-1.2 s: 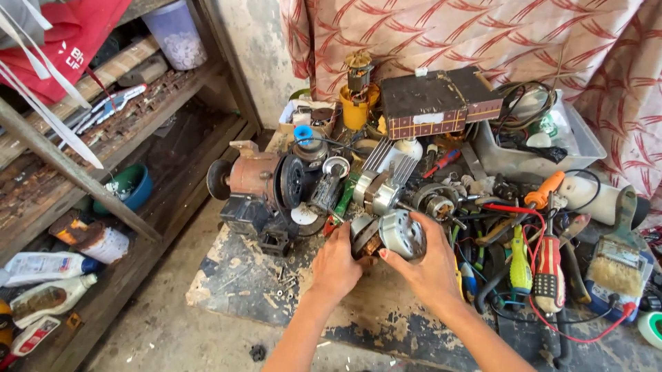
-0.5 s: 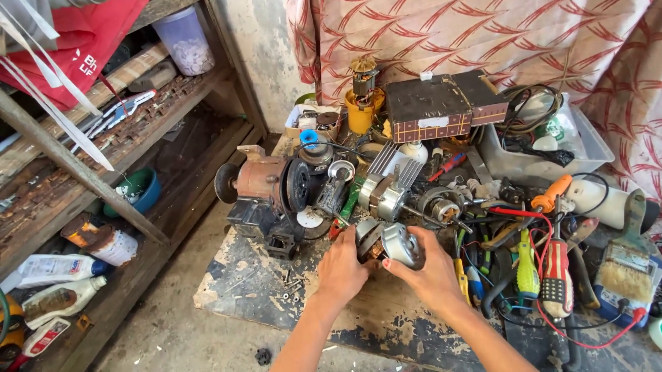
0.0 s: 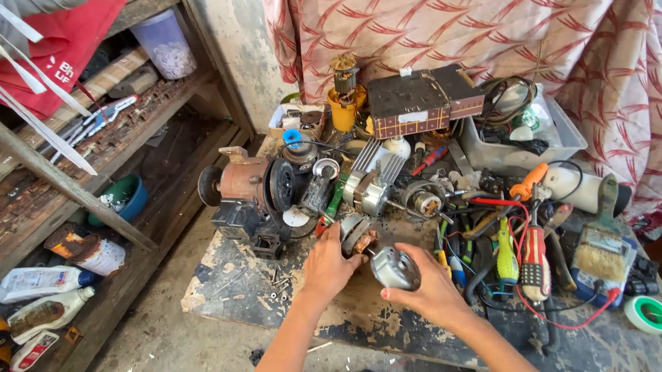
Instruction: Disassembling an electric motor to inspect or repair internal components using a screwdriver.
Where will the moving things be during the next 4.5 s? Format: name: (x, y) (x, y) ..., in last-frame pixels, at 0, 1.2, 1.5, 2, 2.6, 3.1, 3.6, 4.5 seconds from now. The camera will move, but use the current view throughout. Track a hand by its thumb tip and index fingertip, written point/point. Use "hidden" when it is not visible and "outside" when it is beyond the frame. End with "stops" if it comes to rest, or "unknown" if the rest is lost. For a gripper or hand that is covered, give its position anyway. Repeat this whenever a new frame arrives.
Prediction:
silver motor end cap: (395, 269) (405, 252) stops
yellow-handled screwdriver: (443, 262) (443, 262) (443, 262) (443, 262) (445, 271) (402, 289) (398, 285) (393, 278)
right hand: (382, 292)/(394, 246) (417, 260)/(428, 228) (429, 288)/(435, 265) (424, 317)/(438, 291) (442, 294)/(435, 280) (405, 297)/(404, 279) (400, 295)/(398, 278) (396, 293)/(396, 279)

